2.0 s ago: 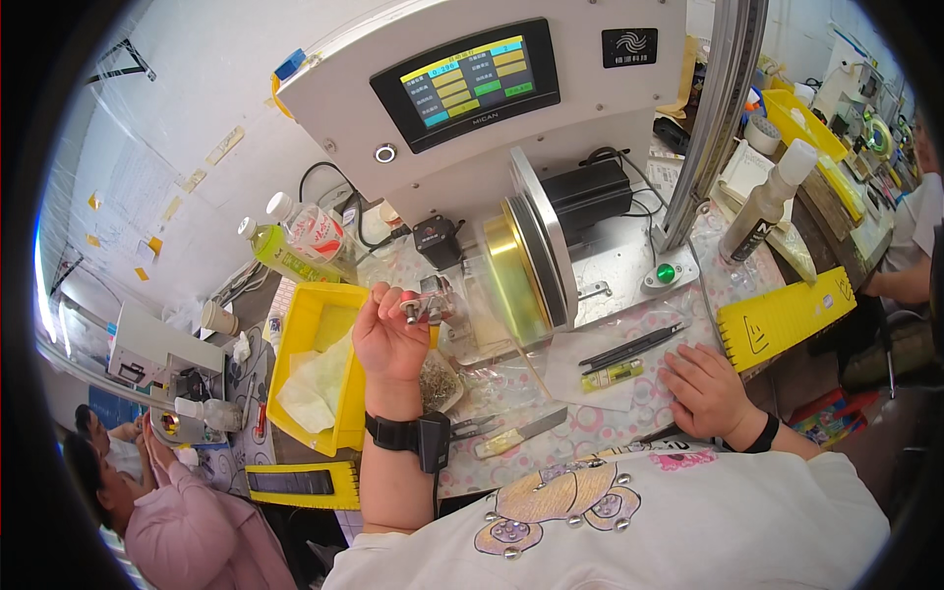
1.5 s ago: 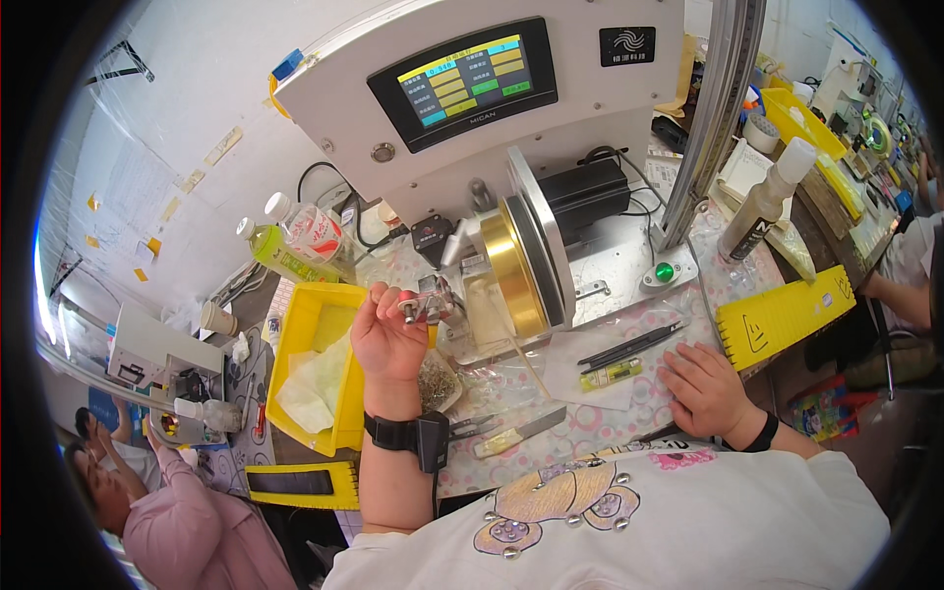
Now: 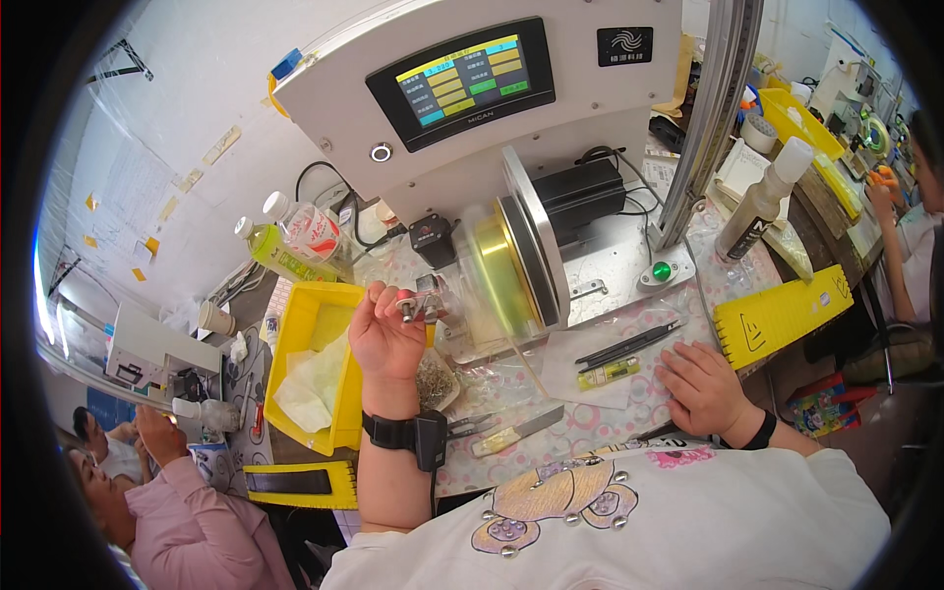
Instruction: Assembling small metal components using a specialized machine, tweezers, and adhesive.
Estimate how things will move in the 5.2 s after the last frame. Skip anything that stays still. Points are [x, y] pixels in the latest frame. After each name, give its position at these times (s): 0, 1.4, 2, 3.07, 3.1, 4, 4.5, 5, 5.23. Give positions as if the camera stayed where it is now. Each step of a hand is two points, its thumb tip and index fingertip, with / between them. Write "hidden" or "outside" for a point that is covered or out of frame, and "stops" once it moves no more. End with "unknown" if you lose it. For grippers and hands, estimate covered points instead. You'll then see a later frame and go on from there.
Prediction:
black thread snips: [625, 347] [625, 347] [625, 347] [613, 353] [616, 352] [597, 206] [475, 224] [467, 222] [451, 222]
left hand: [366, 293]/[370, 301] [366, 294]/[370, 309] [349, 294]/[365, 274] [396, 308]/[399, 309] [398, 309]/[401, 310] [483, 354]/[486, 341] [485, 349]/[477, 335] stops

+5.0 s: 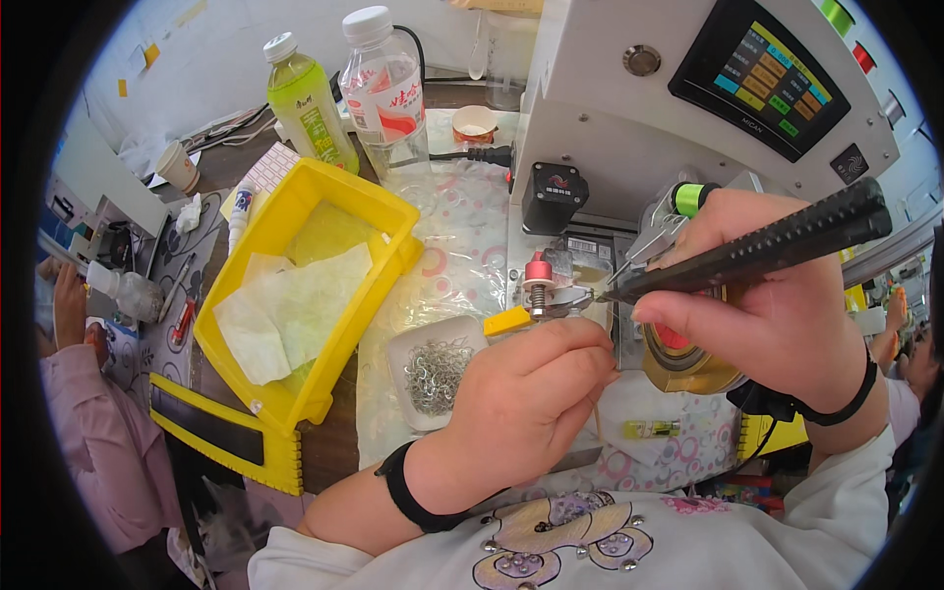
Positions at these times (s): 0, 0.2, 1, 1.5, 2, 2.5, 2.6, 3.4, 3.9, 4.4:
black thread snips: [752, 254] [734, 238] [709, 221] [704, 425] [696, 397] stops
small thread-wrapped metal hook: [596, 296] hidden hidden hidden hidden [564, 299] [568, 298] [597, 330] hidden hidden
left hand: [598, 379]/[607, 365] [596, 377]/[605, 364] [610, 398]/[614, 391] [259, 222]/[244, 186] [461, 235]/[490, 266] [532, 288]/[521, 294] [532, 293]/[507, 287] [575, 328]/[580, 321] [547, 339]/[557, 336] [523, 320]/[530, 324]
right hand: [660, 306]/[687, 291] [643, 307]/[676, 291] [634, 300]/[651, 257] [716, 444]/[720, 427] [570, 382]/[556, 332] [602, 269]/[593, 273] [601, 266]/[593, 271] [598, 318]/[591, 319] [777, 468]/[775, 452] [847, 428]/[858, 391]

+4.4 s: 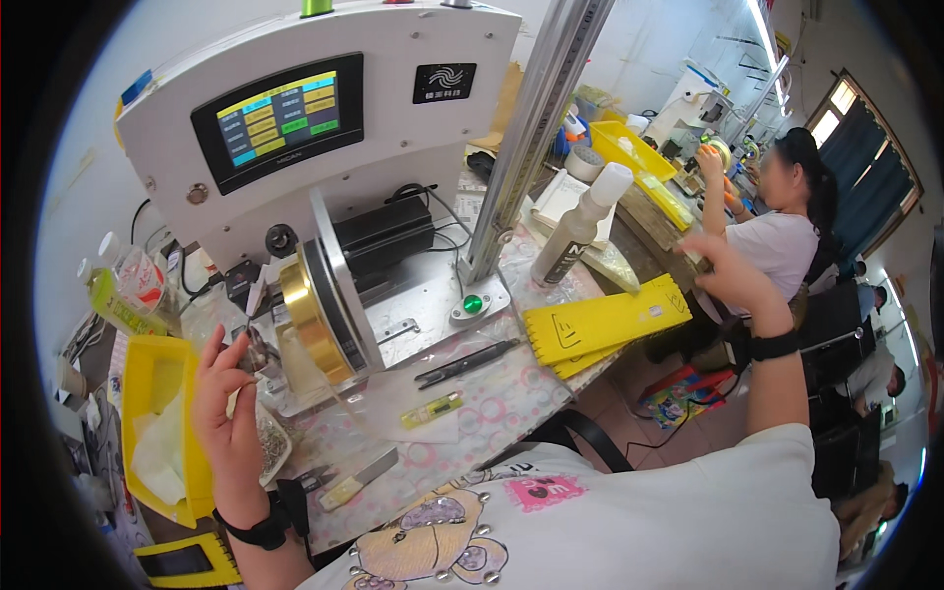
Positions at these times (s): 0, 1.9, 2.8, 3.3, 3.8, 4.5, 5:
white glue bottle with teal nozzle: [608, 187] [358, 303] [356, 318] [357, 313] [357, 304] [367, 450] [364, 433]
left hand: [247, 383]/[247, 384] [264, 393]/[261, 387] stops
right hand: [700, 285]/[686, 247] [293, 362]/[287, 280] [276, 371]/[284, 295] [274, 366]/[280, 293] [280, 359]/[275, 287] [366, 454]/[325, 448] [363, 448]/[313, 434]

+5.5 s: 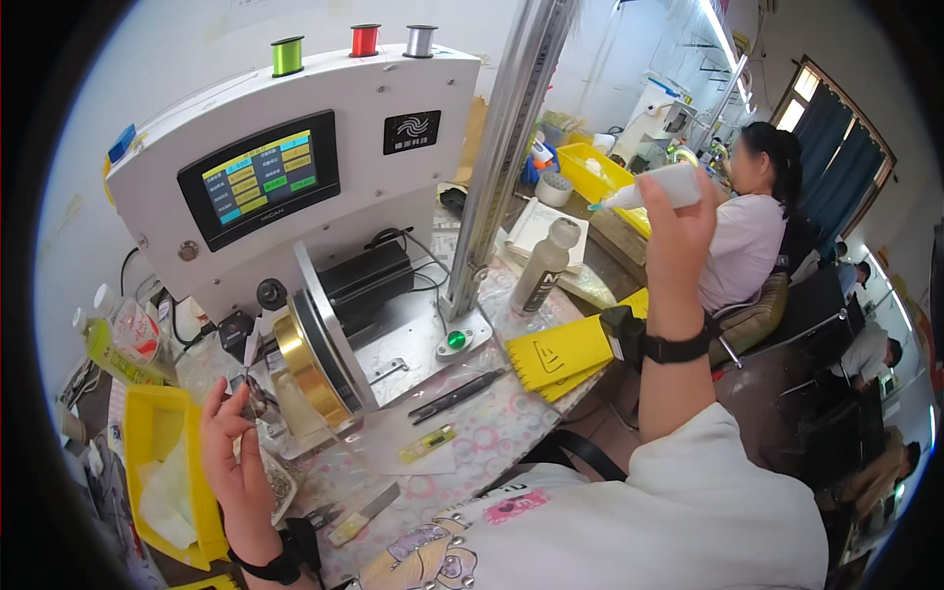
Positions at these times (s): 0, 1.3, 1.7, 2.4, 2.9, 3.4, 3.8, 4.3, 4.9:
black thread snips: [454, 395] [354, 407] [333, 405] [385, 463] [387, 472] [376, 379] [352, 396] [350, 400] [496, 417]
white glue bottle with teal nozzle: [659, 189] hidden [572, 217] stops
small thread-wrapped metal hook: hidden [272, 424] [276, 421] [270, 416] [277, 402] [278, 412] [280, 418] [277, 420] [289, 422]
left hand: [246, 428]/[248, 431] [263, 432]/[259, 429] [267, 433]/[264, 427] [269, 427]/[261, 421] [273, 411]/[272, 409] [273, 423]/[268, 415] [275, 431]/[271, 422] [276, 433]/[270, 426] [284, 431]/[282, 426]
right hand: [641, 179]/[665, 166] [386, 438]/[357, 395] [329, 434]/[311, 409] [382, 490]/[350, 473] [375, 492]/[353, 482] [362, 410]/[347, 382] [325, 432]/[312, 406] [317, 437]/[299, 416] [459, 450]/[447, 432]

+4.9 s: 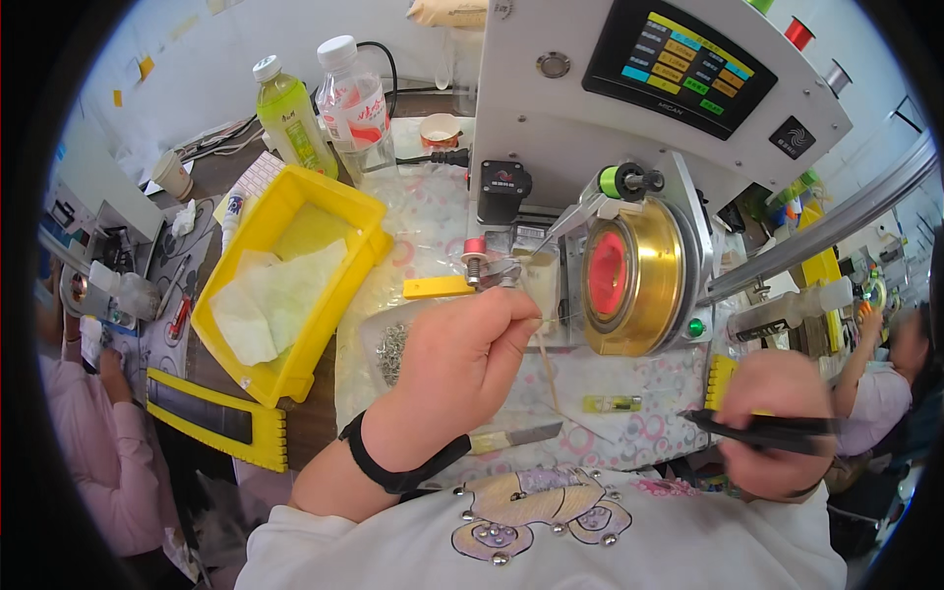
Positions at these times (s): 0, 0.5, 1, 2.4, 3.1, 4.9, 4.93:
black thread snips: [760, 432] [642, 373] stops
small thread-wrapped metal hook: [543, 319] hidden hidden [780, 462] [781, 470] [735, 464] [730, 464]
left hand: [526, 324]/[530, 318] [560, 280]/[562, 274] [566, 262]/[576, 249] [763, 472]/[773, 470] [737, 494]/[774, 468] [723, 477]/[721, 468] [718, 476]/[721, 469]
right hand: [727, 448]/[739, 428] [657, 276]/[654, 260] [614, 282]/[611, 278] [821, 486]/[851, 513] [778, 456]/[825, 451] [730, 467]/[767, 462] [727, 463]/[763, 457]

